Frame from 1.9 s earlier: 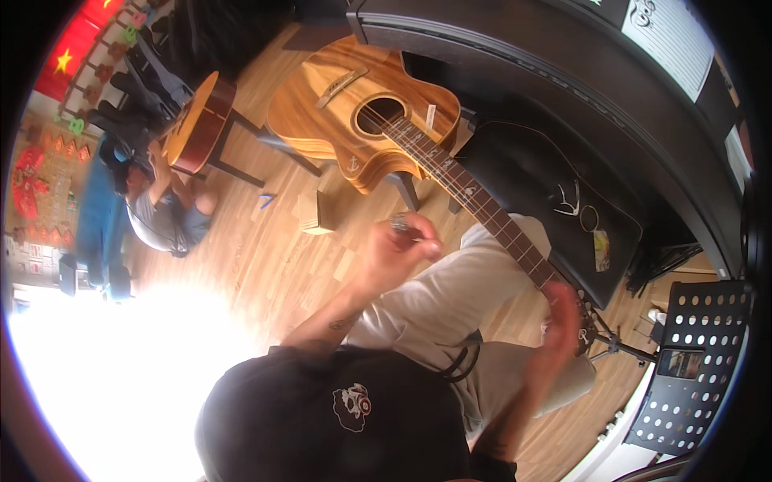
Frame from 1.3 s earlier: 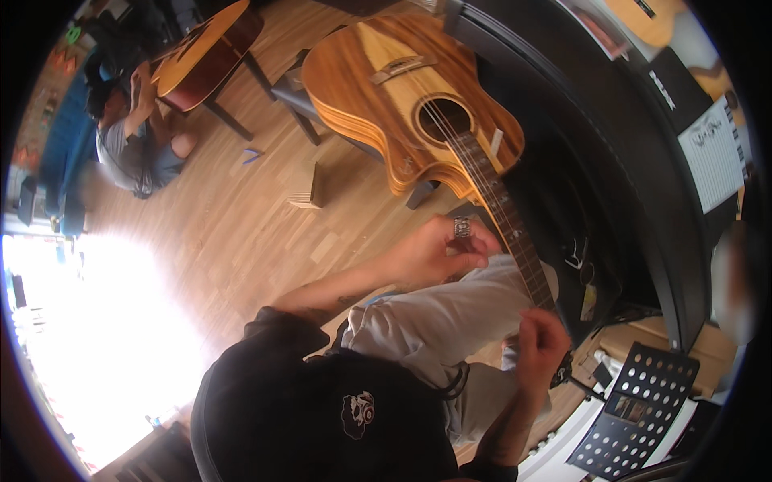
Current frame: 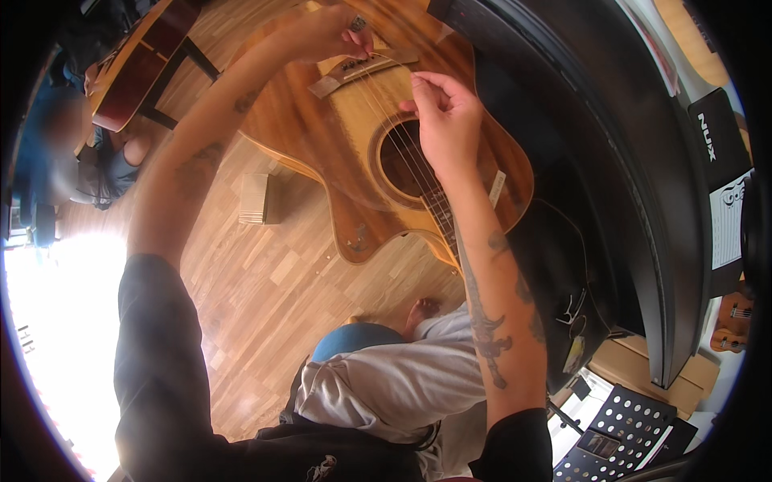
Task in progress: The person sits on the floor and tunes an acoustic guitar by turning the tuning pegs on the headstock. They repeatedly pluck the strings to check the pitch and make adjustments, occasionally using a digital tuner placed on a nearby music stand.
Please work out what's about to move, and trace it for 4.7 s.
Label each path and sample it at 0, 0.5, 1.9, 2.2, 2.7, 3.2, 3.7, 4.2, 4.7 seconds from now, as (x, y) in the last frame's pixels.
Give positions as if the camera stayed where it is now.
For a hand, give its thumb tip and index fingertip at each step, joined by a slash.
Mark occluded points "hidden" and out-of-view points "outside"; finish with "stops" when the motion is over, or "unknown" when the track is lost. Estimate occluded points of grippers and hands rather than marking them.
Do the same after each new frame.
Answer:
wooden cutaway acoustic guitar: (410, 169) (402, 168) (416, 167) (415, 172) (413, 175) (353, 136) (360, 142) (412, 171) (447, 185)
bronze guitar string: (416, 102) (407, 101) (500, 278) (500, 307) (504, 313) (479, 301) (471, 275) (475, 212) (471, 99)
left hand: (363, 55)/(364, 53) (361, 55)/(354, 47) (348, 68)/(352, 60) (343, 53)/(338, 46) (361, 55)/(327, 52) (343, 50)/(328, 42) (356, 54)/(325, 50) (361, 71)/(345, 71) (354, 55)/(358, 37)
right hand: (416, 79)/(410, 79) (408, 84)/(407, 81) (543, 348)/(538, 338) (538, 382)/(538, 372) (530, 384)/(534, 373) (573, 365)/(575, 361) (565, 332)/(568, 329) (601, 332)/(608, 324) (477, 106)/(478, 109)

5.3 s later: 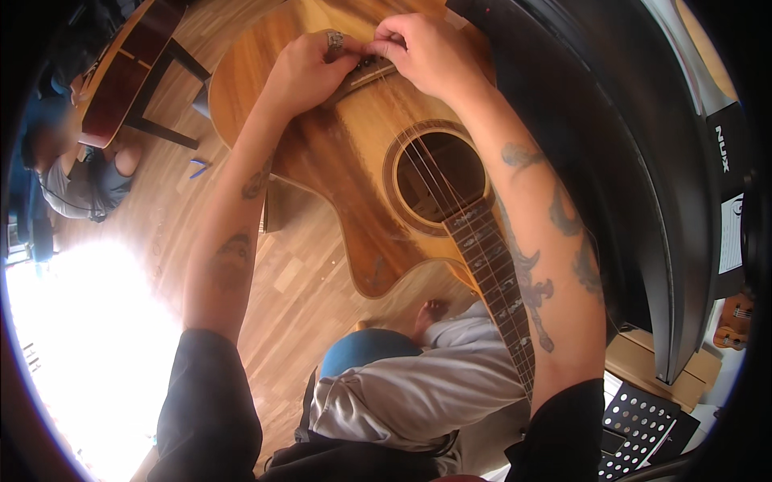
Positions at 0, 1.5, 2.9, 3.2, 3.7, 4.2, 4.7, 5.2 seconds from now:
wooden cutaway acoustic guitar: (458, 211) (437, 198) (458, 214) (463, 222) (455, 224) (553, 373) (554, 416) (561, 421)
bronze guitar string: (380, 54) (410, 93) (523, 356) (524, 370) (525, 368) (534, 412) (540, 431) (542, 434)
left hand: (352, 58)/(360, 49) (377, 53)/(361, 48) (321, 20)/(317, 20) (321, 14)/(314, 16) (304, 7)/(294, 9) (551, 416)/(566, 413) (532, 435)/(541, 432) (535, 432)/(544, 433)
right hand: (375, 45)/(382, 42) (397, 89)/(399, 90) (553, 432)/(543, 432) (541, 438)/(533, 437) (546, 425)/(544, 423) (538, 431)/(544, 428) (533, 435)/(544, 436) (537, 436)/(552, 434)

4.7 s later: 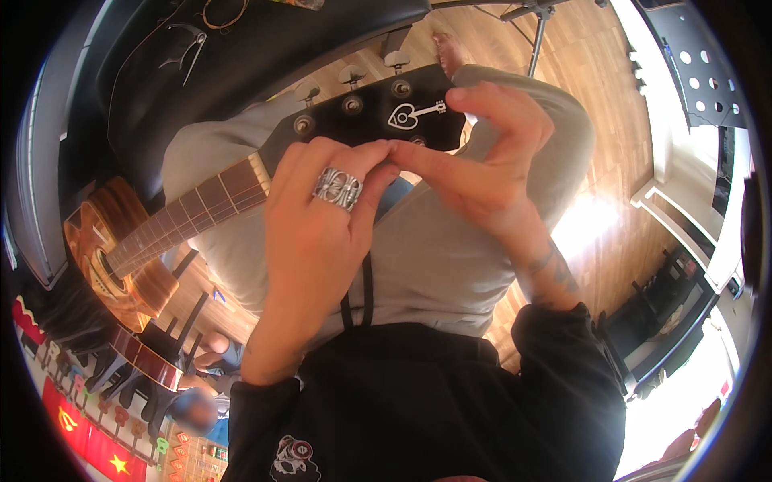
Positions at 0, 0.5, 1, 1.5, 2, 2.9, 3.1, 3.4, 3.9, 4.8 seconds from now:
wooden cutaway acoustic guitar: (223, 196) (254, 164) (265, 154) (320, 117) (309, 124) (312, 125) (316, 121) (316, 122) (320, 117) (353, 112)
bronze guitar string: (391, 145) (412, 139) (419, 103) (414, 98) (425, 125) (419, 132) (420, 129) (419, 129) (418, 128) (387, 112)
left hand: (388, 173)/(380, 152) (396, 154)/(399, 140) (401, 142)/(409, 125) (396, 138)/(414, 114) (407, 159)/(424, 129) (396, 167)/(420, 131) (397, 164)/(422, 126) (400, 162)/(422, 129) (395, 161)/(419, 126) (373, 136)/(388, 116)
right hand: (413, 155)/(408, 143) (419, 148)/(440, 104) (422, 131)/(432, 88) (422, 125)/(434, 100) (439, 144)/(437, 120) (440, 145)/(431, 118) (440, 140)/(433, 117) (437, 136)/(434, 117) (439, 136)/(433, 116) (402, 126)/(407, 103)

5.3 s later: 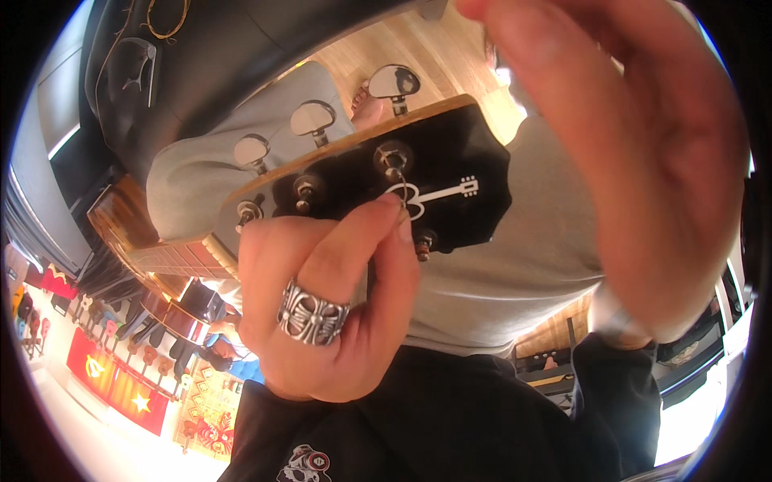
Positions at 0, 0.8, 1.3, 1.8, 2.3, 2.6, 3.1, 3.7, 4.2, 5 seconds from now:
bronze guitar string: (404, 193) (399, 188) (398, 188) (396, 185) (402, 182) (397, 183) (398, 179) (400, 182) (403, 183) (397, 174)
left hand: (371, 222)/(375, 204) (373, 222)/(378, 179) (373, 220)/(383, 174) (374, 219)/(381, 174) (377, 217)/(384, 174) (373, 218)/(380, 175) (371, 217)/(378, 173) (377, 215)/(385, 172) (377, 215)/(385, 172) (362, 215)/(373, 178)
right hand: (488, 137)/(474, 95) (360, 91)/(385, 104) (364, 87)/(386, 105) (374, 107)/(369, 95) (385, 117)/(378, 105) (342, 99)/(372, 86) (351, 117)/(383, 97) (373, 91)/(353, 97) (383, 85)/(381, 98) (338, 109)/(385, 104)

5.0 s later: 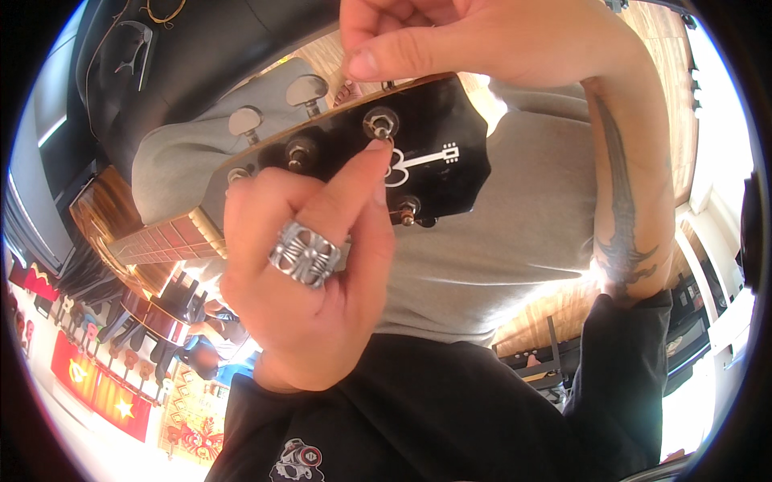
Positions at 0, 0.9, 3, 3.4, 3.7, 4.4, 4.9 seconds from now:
bronze guitar string: (391, 149) (376, 164) (369, 151) stops
left hand: (354, 189)/(368, 150) (362, 182)/(348, 191) (354, 167)/(337, 173) stops
right hand: (347, 75)/(386, 81) (298, 79)/(387, 85) (321, 46)/(354, 50) (363, 49)/(390, 81) (365, 72)/(375, 75) (386, 59)/(366, 74) (403, 69)/(331, 25)

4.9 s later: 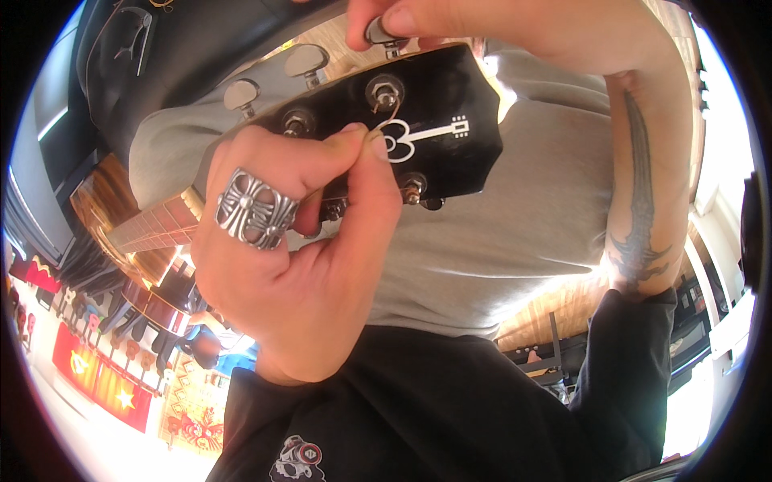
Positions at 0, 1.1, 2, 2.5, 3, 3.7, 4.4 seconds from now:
bronze guitar string: (381, 125) (394, 124) (391, 125) (362, 144) (360, 157) (395, 115) (386, 113)
left hand: (360, 140)/(345, 154) (374, 146)/(362, 146) (374, 144)/(363, 134) (370, 135)/(356, 98) (377, 136)/(359, 110) (375, 132)/(365, 109) (372, 129)/(362, 106)
right hand: (418, 39)/outside (401, 27)/(399, 55) (414, 118)/(368, 44) (433, 128)/(386, 60) (420, 137)/(377, 60) (343, 7)/(423, 38) (397, 9)/(383, 35)

